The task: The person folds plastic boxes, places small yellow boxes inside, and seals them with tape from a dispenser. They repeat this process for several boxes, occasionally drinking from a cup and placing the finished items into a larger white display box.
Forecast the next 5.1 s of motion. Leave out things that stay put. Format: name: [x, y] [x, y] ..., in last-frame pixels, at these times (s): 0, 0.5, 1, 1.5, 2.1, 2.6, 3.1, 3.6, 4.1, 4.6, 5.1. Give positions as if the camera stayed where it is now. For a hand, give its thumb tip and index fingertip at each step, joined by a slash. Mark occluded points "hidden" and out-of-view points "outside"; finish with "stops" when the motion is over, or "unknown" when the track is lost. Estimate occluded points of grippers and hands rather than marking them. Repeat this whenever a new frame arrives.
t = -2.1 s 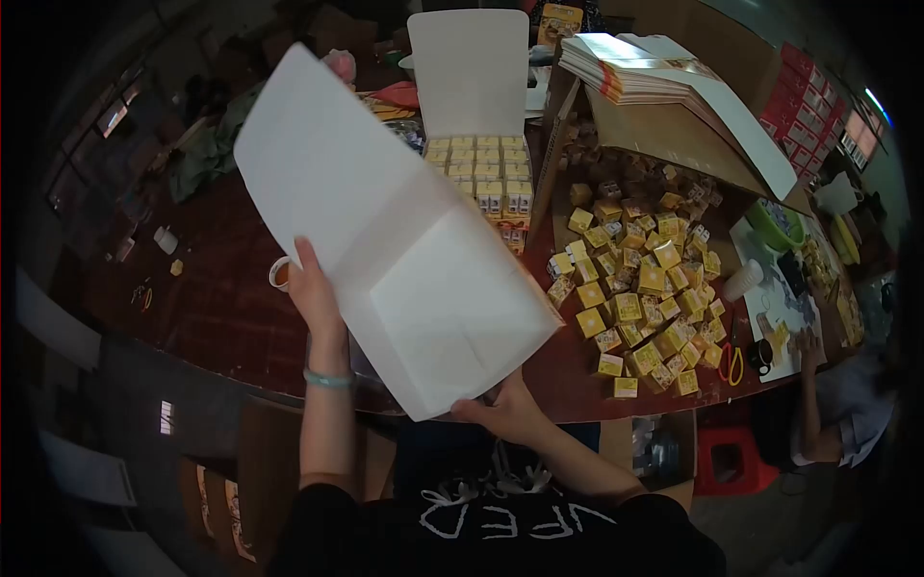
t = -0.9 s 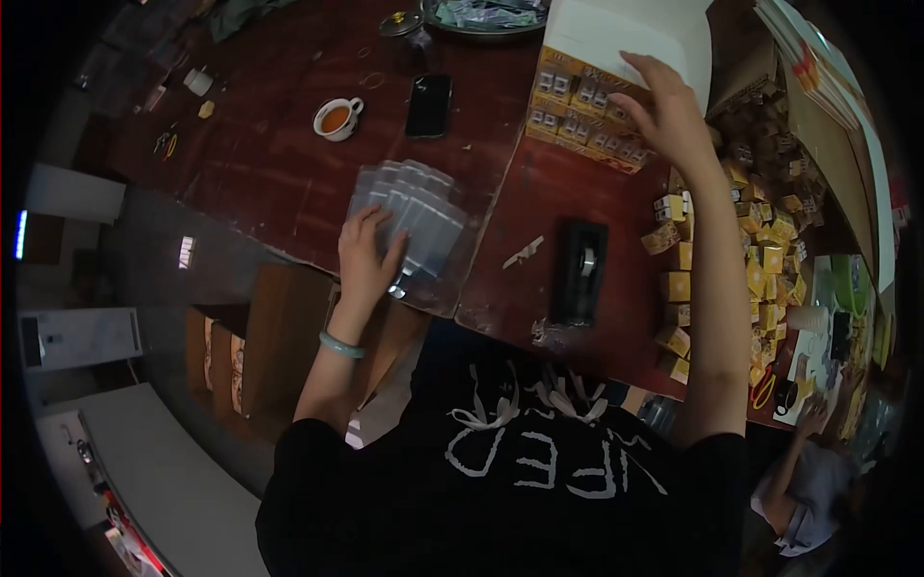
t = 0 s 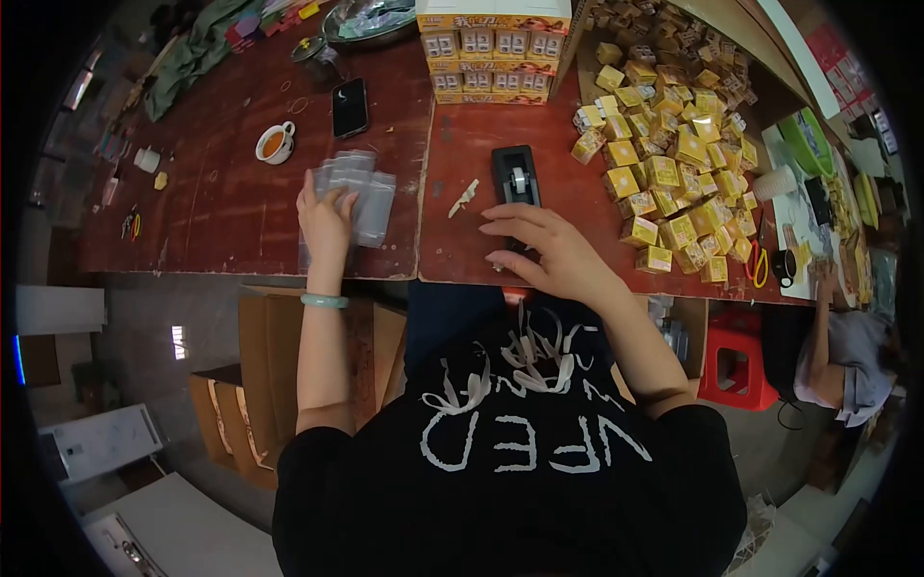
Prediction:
clear plastic folding box: [339, 195] [516, 281] [538, 283] [479, 267] [493, 261] [498, 259] [516, 267] [542, 277] stops
small yellow box: [640, 232] [640, 232] [640, 232] [589, 241] [587, 253] [590, 233] [541, 248] [545, 275] [539, 270] [536, 269] [540, 276]
left hand: [355, 195]/[341, 189] [505, 292]/[493, 280] [535, 319]/[531, 274] [497, 283]/[492, 250] [504, 288]/[496, 238] [507, 280]/[490, 229] [535, 276]/[512, 223] [557, 294]/[537, 239] [556, 291]/[516, 228] [557, 288]/[518, 228] [555, 299]/[518, 236]
right hand: [501, 258]/[492, 226] [532, 270]/[526, 245] [575, 263]/[580, 261] [592, 262]/[596, 245] [597, 273]/[588, 253] [598, 254]/[601, 235] [554, 273]/[549, 236] [560, 255]/[543, 232] [541, 279]/[541, 247] [545, 275]/[537, 250] [561, 255]/[550, 237]

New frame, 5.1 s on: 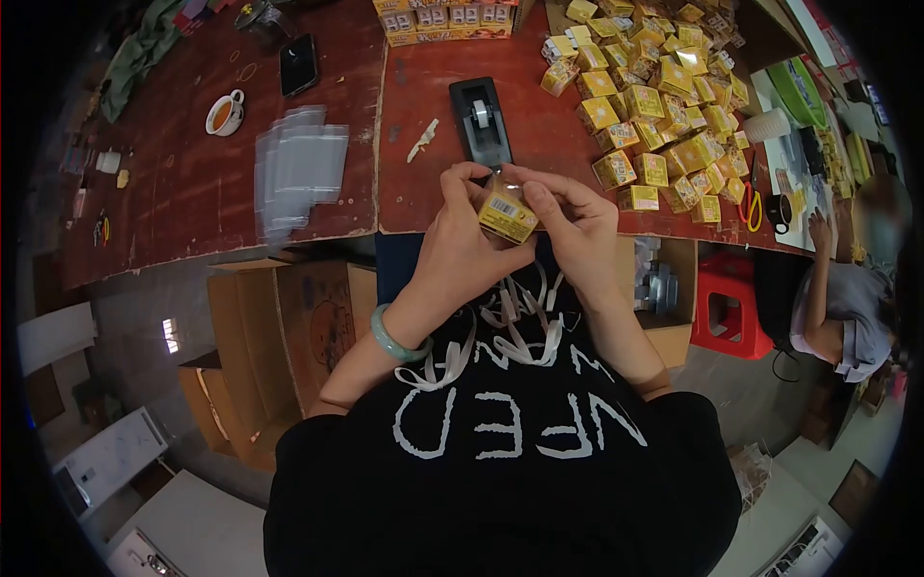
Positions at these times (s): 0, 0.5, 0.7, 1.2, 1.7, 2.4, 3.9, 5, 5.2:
clear plastic folding box: [507, 211] [504, 220] [478, 232] [477, 228] [477, 225] [509, 237] [474, 189] [454, 203] [454, 207]
small yellow box: [507, 215] [504, 224] [477, 235] [477, 229] [477, 225] [509, 238] [467, 208] [450, 221] [449, 224]
yellow insert with white pieces: [557, 49] [557, 49] [557, 49] [557, 49] [557, 49] [557, 49] [567, 43] [549, 186] [555, 183]
left hand: [527, 242]/[479, 171] [529, 244]/[474, 174] [513, 248]/[462, 186] [479, 232]/[480, 219] [486, 234]/[478, 209] [525, 274]/[515, 209] [508, 222]/[464, 169] [488, 233]/[446, 178] [491, 232]/[445, 180]
right hand: [530, 190]/[516, 170] [518, 211]/[504, 193] [490, 230]/[480, 210] [493, 158]/[493, 158] [512, 205]/[513, 201] [523, 217]/[508, 168] [551, 60]/[564, 52] [559, 204]/[551, 163] [555, 205]/[563, 159]

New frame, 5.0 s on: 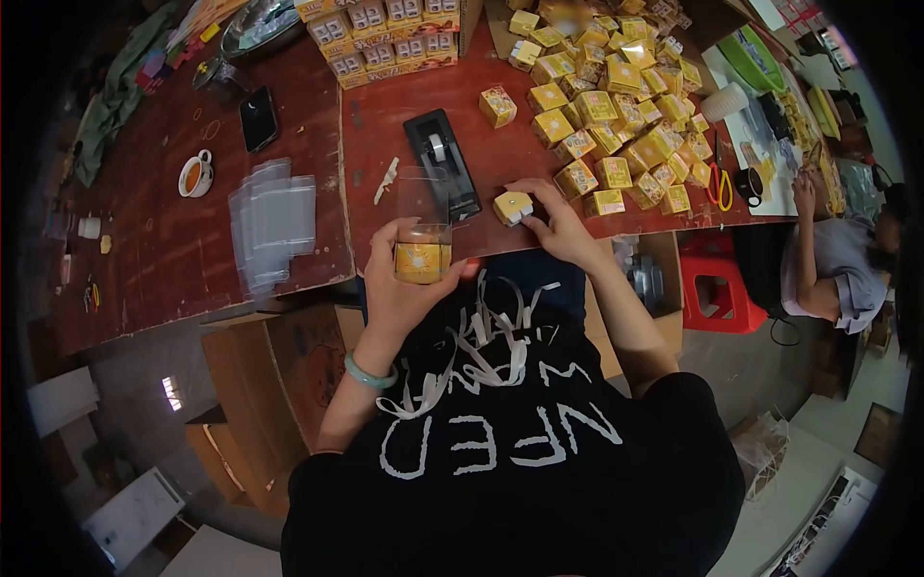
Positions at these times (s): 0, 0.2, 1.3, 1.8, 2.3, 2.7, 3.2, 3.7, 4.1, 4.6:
clear plastic folding box: [422, 242] [421, 246] [343, 233] [356, 240] [414, 259] [421, 262] [416, 263] [420, 257] [421, 249] [451, 239]
small yellow box: [420, 260] [418, 264] [344, 250] [356, 250] [411, 275] [419, 277] [416, 276] [418, 273] [421, 262] [449, 245]
yellow insert with white pieces: [513, 208] [517, 204] [286, 113] stops
yellow insert with white pieces: hidden hidden hidden [507, 58] [528, 184] [522, 214] [509, 194] [508, 188] [514, 194] [463, 210]
left hand: [458, 265]/[410, 220] [461, 265]/[409, 222] [380, 249]/[330, 218] [395, 251]/[340, 217] [451, 277]/[398, 235] [462, 280]/[408, 237] [454, 275]/[402, 239] [454, 273]/[404, 236] [461, 261]/[409, 224] [487, 242]/[433, 198]
right hand: [525, 223]/[511, 185] [521, 225]/[521, 180] [473, 68]/[474, 60] [514, 72]/[495, 35] [531, 208]/[535, 166] [539, 232]/[527, 226] [520, 210]/[519, 190] [508, 207]/[517, 179] [515, 212]/[521, 185] [470, 230]/[472, 198]

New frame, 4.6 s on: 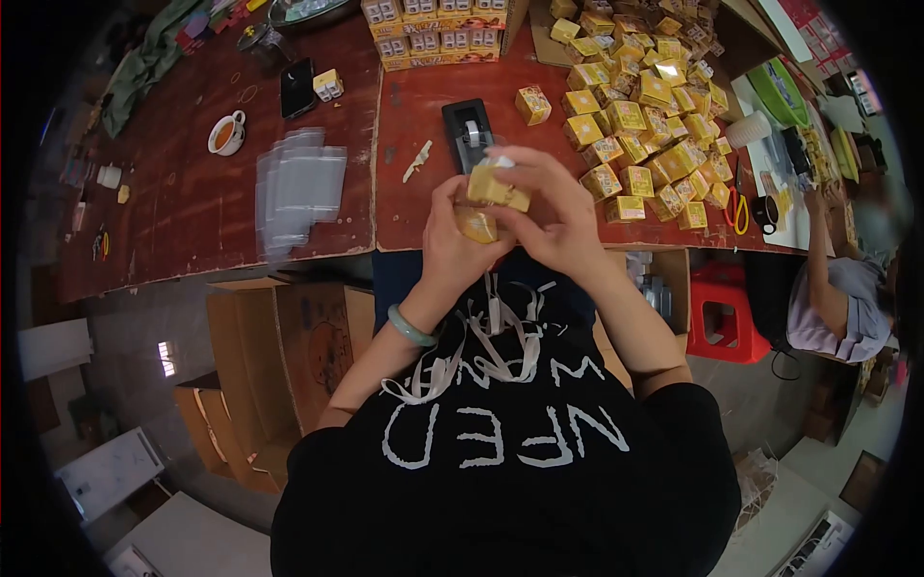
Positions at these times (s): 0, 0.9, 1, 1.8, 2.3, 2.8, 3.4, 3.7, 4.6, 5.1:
clear plastic folding box: [478, 219] [492, 222] [491, 222] [467, 219] [460, 205] [456, 238] hidden hidden [537, 265] [560, 286]
small yellow box: [475, 225] hidden hidden hidden hidden hidden hidden hidden [520, 297] [543, 313]
yellow insert with white pieces: [497, 185] [490, 220] [489, 222] [466, 219] [458, 202] [456, 234] hidden hidden [539, 255] [572, 272]
left hand: [512, 227]/[466, 177] [528, 228]/[458, 166] [527, 231]/[459, 167] [505, 236]/[441, 181] [492, 215]/[441, 174] [476, 243]/[464, 226] [481, 242]/[470, 232] [485, 235]/[472, 228] [571, 283]/[547, 211] [559, 276]/[553, 205]
right hand: [500, 206]/[508, 173] [488, 230]/[482, 191] [489, 226]/[481, 191] [472, 233]/[467, 197] [487, 199]/[492, 193] [504, 172]/[512, 163] [491, 208]/[487, 203] [497, 209]/[495, 207] [550, 245]/[533, 210] [585, 227]/[554, 186]

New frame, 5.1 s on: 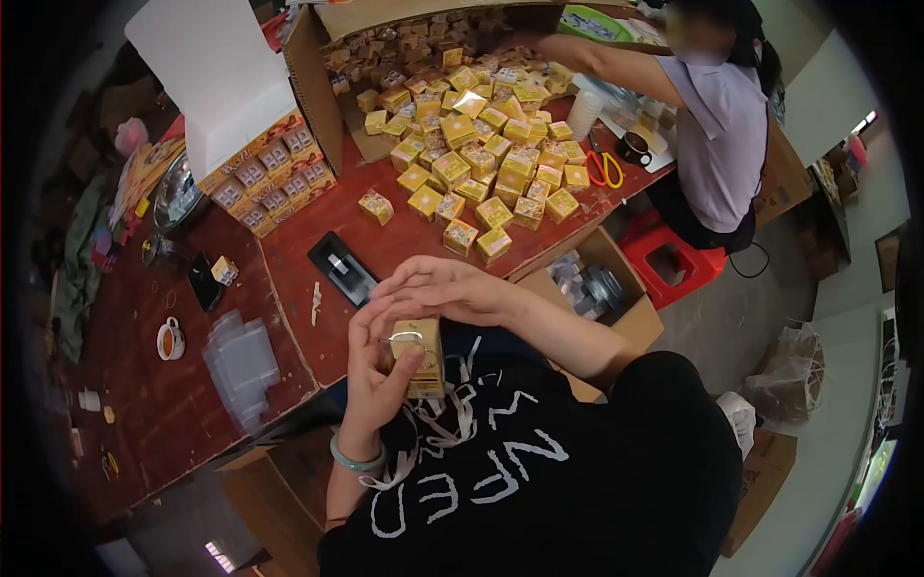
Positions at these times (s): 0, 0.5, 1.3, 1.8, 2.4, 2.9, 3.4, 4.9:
clear plastic folding box: [417, 356] [384, 316] [370, 293] [329, 262] [268, 76] stops
small yellow box: [424, 381] [406, 335] hidden hidden [274, 87] [261, 92] [261, 92] hidden
yellow insert with white pieces: [414, 343] [375, 307] [366, 292] [325, 260] [266, 70] stops
clear plastic folding box: hidden hidden hidden hidden hidden hidden [224, 360] [355, 315]
left hand: [418, 348]/[390, 297] [386, 322]/[329, 265] [388, 309]/[337, 279] [341, 274]/[299, 252] [269, 83]/[254, 74] [209, 156]/[187, 152] [237, 354]/[222, 362] [368, 323]/[366, 311]
right hand: [420, 299]/[388, 280] [415, 342]/[393, 288] [392, 317]/[394, 267] [361, 292]/[358, 238] [436, 261]/[431, 247] [446, 262]/[441, 255] [400, 322]/[389, 313] [444, 284]/[444, 237]

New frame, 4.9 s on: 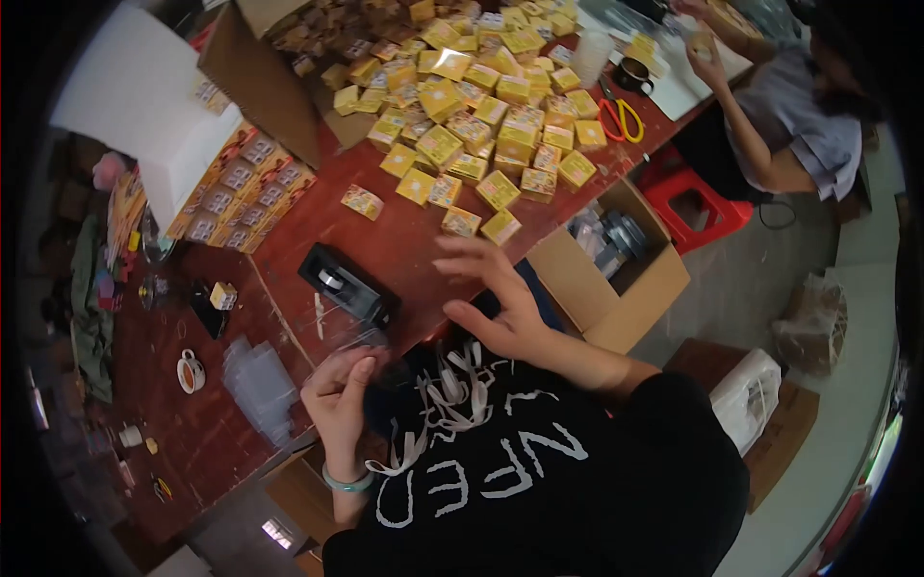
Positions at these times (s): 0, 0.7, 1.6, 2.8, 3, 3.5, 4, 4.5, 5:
clear plastic folding box: [354, 353] [301, 336] [313, 336] [336, 314] [334, 320] [326, 315] [342, 324] [347, 327] [355, 327]
small yellow box: [416, 188] hidden [368, 219] [296, 271] [306, 296] [323, 313] [340, 325] [346, 329] [354, 330]
left hand: [368, 361]/[365, 345] [339, 348]/[270, 325] [347, 345]/[290, 326] [358, 311]/[299, 295] [356, 311]/[293, 293] [364, 314]/[295, 303] [382, 321]/[306, 300] [389, 328]/[315, 304] [393, 326]/[324, 301]
right hand: [442, 316]/[434, 262] [404, 192]/[398, 175] [395, 237]/[362, 206] [318, 291]/[301, 243] [332, 307]/[298, 278] [325, 295]/[309, 268] [343, 332]/[316, 308] [343, 317]/[328, 303] [343, 312]/[333, 307]

